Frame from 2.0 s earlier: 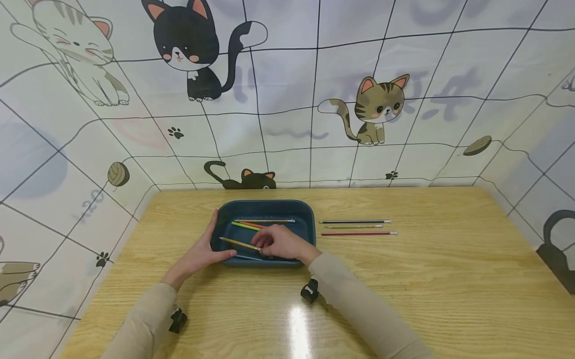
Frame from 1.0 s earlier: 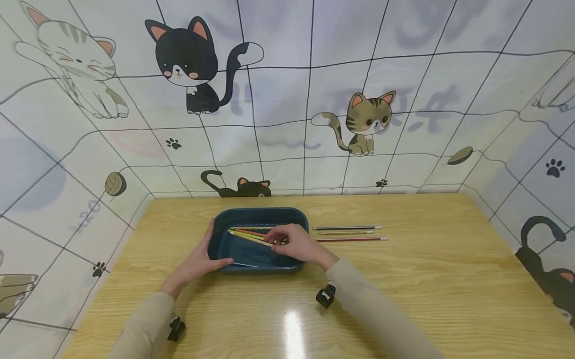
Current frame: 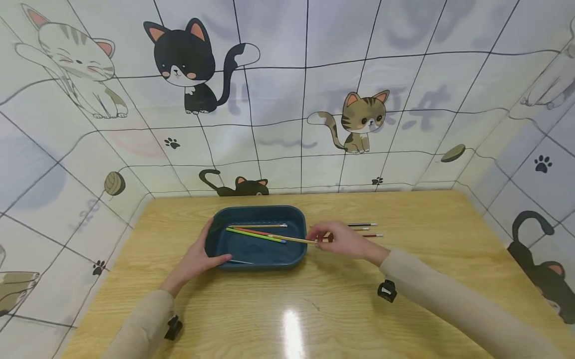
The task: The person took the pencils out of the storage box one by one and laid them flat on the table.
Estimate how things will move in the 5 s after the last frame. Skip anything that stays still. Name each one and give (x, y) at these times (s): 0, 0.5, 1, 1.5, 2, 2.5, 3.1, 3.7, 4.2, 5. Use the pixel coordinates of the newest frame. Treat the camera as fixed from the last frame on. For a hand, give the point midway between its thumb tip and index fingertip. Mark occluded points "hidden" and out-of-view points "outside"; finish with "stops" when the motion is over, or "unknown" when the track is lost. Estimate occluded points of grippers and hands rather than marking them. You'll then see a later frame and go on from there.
yellow patterned pencil: (300, 240) (324, 239) (337, 237) (343, 239) stops
right hand: (314, 243) (339, 239) (351, 239) (358, 241) (361, 242) (360, 243) (361, 241) (361, 242) (362, 242) (356, 236)

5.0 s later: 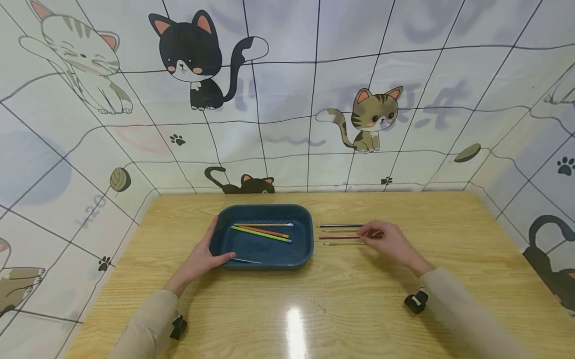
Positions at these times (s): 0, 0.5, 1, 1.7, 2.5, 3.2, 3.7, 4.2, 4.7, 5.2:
light blue pencil: (249, 261) (249, 261) (249, 261) (249, 261) (249, 261) (249, 261) (249, 263) (254, 245) (273, 235) (309, 238)
right hand: (364, 238) (340, 236) (314, 236) (279, 246) (252, 255) (252, 257) (253, 260) (256, 247) (278, 237) (312, 239)

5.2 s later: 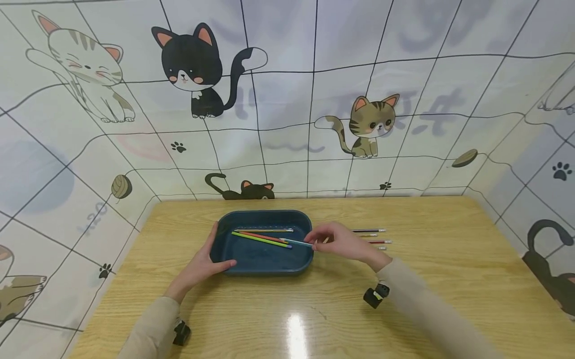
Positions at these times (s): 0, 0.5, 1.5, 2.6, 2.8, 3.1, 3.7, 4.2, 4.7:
light blue pencil: (308, 244) (336, 250) (358, 257) stops
right hand: (312, 245) (339, 252) (362, 256) (359, 257) (359, 256) (359, 255) (331, 236) (293, 238) (274, 240)

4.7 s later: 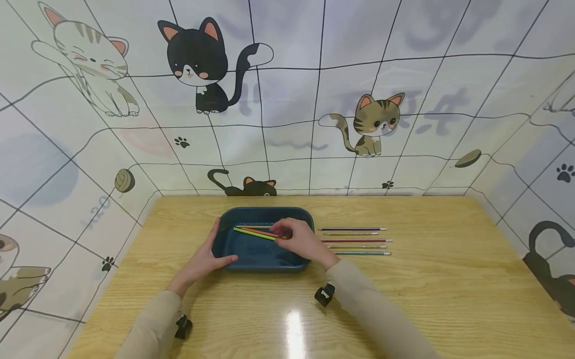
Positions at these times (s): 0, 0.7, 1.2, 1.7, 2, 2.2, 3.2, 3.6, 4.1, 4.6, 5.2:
neon green pencil: (263, 235) (263, 235) (263, 236) (263, 238) (264, 239) (264, 242) (263, 242) (262, 241) (261, 233) (269, 225) (299, 231)
right hand: (276, 236) (270, 239) (270, 240) (269, 242) (269, 243) (270, 244) (270, 244) (269, 244) (271, 239) (284, 231) (314, 236)

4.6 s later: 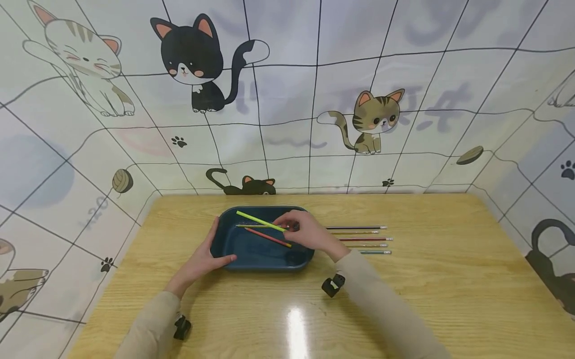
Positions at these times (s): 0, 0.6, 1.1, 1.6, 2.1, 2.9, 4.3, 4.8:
neon green pencil: (268, 224) (298, 231) (317, 234) (340, 237) (355, 241) (359, 250) (359, 258) (360, 258)
right hand: (283, 230) (313, 236) (332, 238) (357, 240) (370, 243) (376, 252) (373, 259) (373, 258)

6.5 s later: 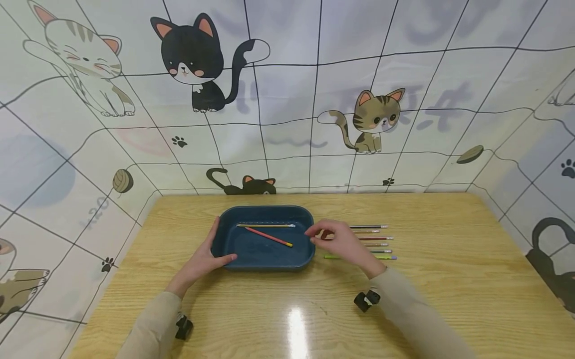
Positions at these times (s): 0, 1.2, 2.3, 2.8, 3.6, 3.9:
coral red pencil: (269, 236) (269, 236) (268, 236) (266, 239) (262, 233) (265, 224)
right hand: (312, 238) (275, 235) (274, 239) (273, 240) (270, 237) (272, 230)

